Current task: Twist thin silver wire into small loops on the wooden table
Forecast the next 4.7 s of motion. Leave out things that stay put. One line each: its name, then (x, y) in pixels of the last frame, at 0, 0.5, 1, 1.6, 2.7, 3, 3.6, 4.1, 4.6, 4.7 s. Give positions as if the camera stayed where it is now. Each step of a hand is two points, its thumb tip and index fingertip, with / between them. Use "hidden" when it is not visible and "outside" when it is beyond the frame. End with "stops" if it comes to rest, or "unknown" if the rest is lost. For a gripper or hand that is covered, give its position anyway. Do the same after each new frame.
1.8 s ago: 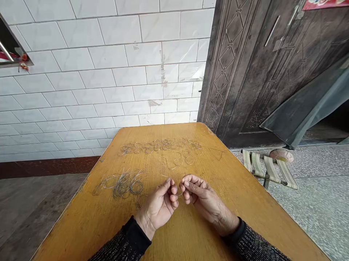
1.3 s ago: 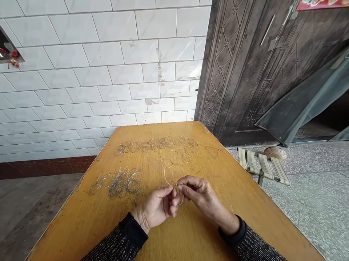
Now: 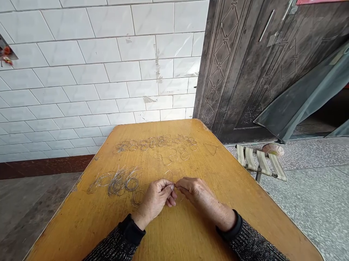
thin silver wire: (170, 181) (159, 175) (164, 180) (176, 184) (176, 179) (175, 181) (171, 183) (173, 181) (175, 180) (176, 180)
left hand: (175, 184)/(175, 191) (167, 177)/(167, 182) (170, 184)/(172, 189) (174, 188)/(175, 195) (174, 191)/(174, 183) (176, 192)/(174, 187) (173, 186)/(168, 188) (176, 190)/(173, 192) (171, 190)/(170, 189) (171, 191)/(171, 189)
right hand: (179, 186)/(181, 198) (176, 183)/(175, 183) (178, 182)/(178, 187) (178, 175)/(177, 179) (183, 172)/(179, 171) (181, 174)/(177, 173) (171, 188)/(169, 182) (173, 182)/(176, 189) (177, 179)/(178, 186) (178, 178)/(180, 185)

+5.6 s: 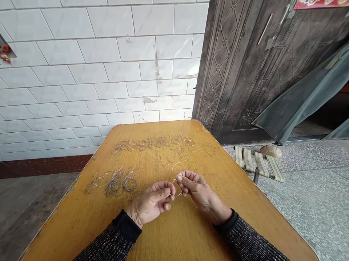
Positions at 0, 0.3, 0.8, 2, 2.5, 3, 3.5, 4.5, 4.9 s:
thin silver wire: (176, 179) (175, 180) (173, 180) (176, 193) (176, 194) (174, 197) (174, 195) (172, 187) (171, 185)
left hand: (170, 191)/(172, 190) (171, 190)/(170, 188) (172, 186)/(170, 186) (175, 195)/(173, 199) (175, 196)/(171, 198) (175, 198)/(170, 199) (175, 195)/(172, 197) (172, 190)/(169, 193) (171, 185)/(169, 190)
right hand: (179, 176)/(181, 183) (177, 177)/(180, 184) (173, 179)/(177, 186) (181, 182)/(174, 186) (184, 183)/(175, 187) (182, 185)/(176, 190) (179, 186)/(172, 190) (174, 181)/(177, 179) (173, 183)/(176, 181)

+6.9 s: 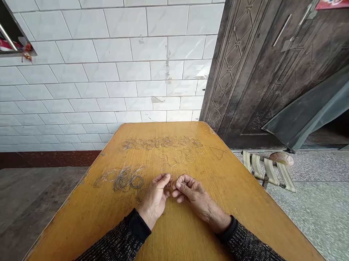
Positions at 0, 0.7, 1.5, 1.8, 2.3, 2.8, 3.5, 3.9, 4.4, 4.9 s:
thin silver wire: (172, 180) (173, 175) (189, 159) (215, 156) (190, 158) (185, 159) (191, 157) (181, 157) (168, 156) (167, 158)
left hand: (171, 176)/(170, 179) (173, 176)/(171, 180) (171, 176)/(170, 174) (171, 178)/(171, 176) (177, 197)/(185, 202) (169, 185)/(175, 185) (169, 164)/(166, 155) (147, 170)/(150, 161) (131, 171)/(136, 166) (131, 173)/(136, 170)
right hand: (177, 183)/(178, 187) (177, 182)/(179, 186) (196, 163)/(199, 170) (210, 157)/(214, 162) (192, 158)/(196, 163) (189, 158)/(193, 164) (193, 160)/(196, 166) (184, 157)/(186, 162) (174, 153)/(173, 155) (153, 189)/(151, 191)

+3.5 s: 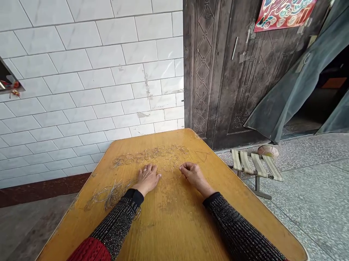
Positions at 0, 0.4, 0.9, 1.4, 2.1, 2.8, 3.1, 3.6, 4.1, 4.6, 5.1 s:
thin silver wire: (176, 165) (168, 166) (158, 168) (156, 170) (156, 170) (156, 170) hidden hidden hidden hidden hidden
thin silver wire: (137, 212) (137, 212) (137, 212) (137, 212) (142, 210) (142, 197) (155, 188) (156, 191) (154, 191) (159, 180) (153, 177)
left hand: (159, 175)/(157, 166) (137, 185)/(139, 175) (122, 189)/(127, 183) (123, 190)/(128, 187) (126, 191)/(131, 187) (136, 183)/(142, 184) (152, 181)/(155, 185) (154, 186)/(156, 186) (149, 183)/(152, 183) (157, 190)/(158, 189) (149, 183)/(149, 181)
right hand: (180, 167)/(184, 173) (172, 166)/(174, 170) (163, 163)/(163, 166) (144, 203)/(143, 206) (151, 195)/(150, 200) (155, 182)/(156, 186) (167, 174)/(169, 176) (156, 187)/(159, 192) (158, 184)/(156, 188) (160, 178)/(162, 183) (163, 176)/(165, 180)

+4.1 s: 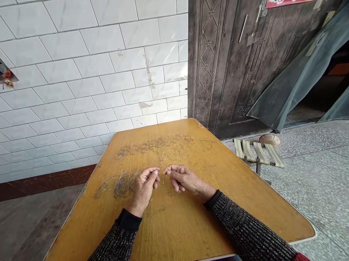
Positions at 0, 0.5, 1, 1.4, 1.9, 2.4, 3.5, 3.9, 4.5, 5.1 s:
thin silver wire: (162, 178) (166, 167) (161, 165) (162, 166) (163, 168) (166, 168) (171, 176) (168, 175) (170, 179) (170, 179)
left hand: (157, 171)/(159, 171) (165, 177)/(166, 176) (157, 171)/(156, 169) (161, 173)/(161, 171) (160, 172)/(162, 170) (160, 173)/(161, 168) (163, 175)/(165, 181) (161, 174)/(163, 180) (165, 178)/(165, 188) (163, 175)/(166, 176)
right hand: (166, 171)/(164, 175) (168, 166)/(169, 170) (171, 163)/(173, 167) (171, 165)/(172, 168) (169, 168)/(169, 170) (167, 170)/(167, 173) (165, 177)/(168, 176) (166, 177)/(163, 167) (170, 174)/(164, 170) (168, 175)/(164, 171)

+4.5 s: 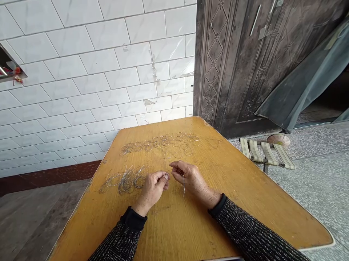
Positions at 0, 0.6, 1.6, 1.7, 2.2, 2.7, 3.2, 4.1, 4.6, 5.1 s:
thin silver wire: (175, 177) (175, 176) (169, 167) (170, 160) (173, 179) (166, 167) (161, 168) (164, 171) (165, 176) (167, 169)
left hand: (170, 175)/(169, 186) (168, 172)/(171, 173) (164, 171)/(166, 174) (166, 172)/(168, 176) (174, 181)/(173, 191) (170, 174)/(170, 172) (167, 171)/(165, 171) (170, 175)/(166, 177) (170, 177)/(166, 180) (167, 171)/(166, 172)
right hand: (175, 172)/(169, 168) (173, 172)/(169, 168) (175, 167)/(175, 174) (178, 162)/(175, 165) (178, 174)/(172, 177) (177, 161)/(176, 163) (172, 166)/(173, 166) (177, 173)/(168, 172) (174, 174)/(168, 178) (172, 169)/(173, 165)

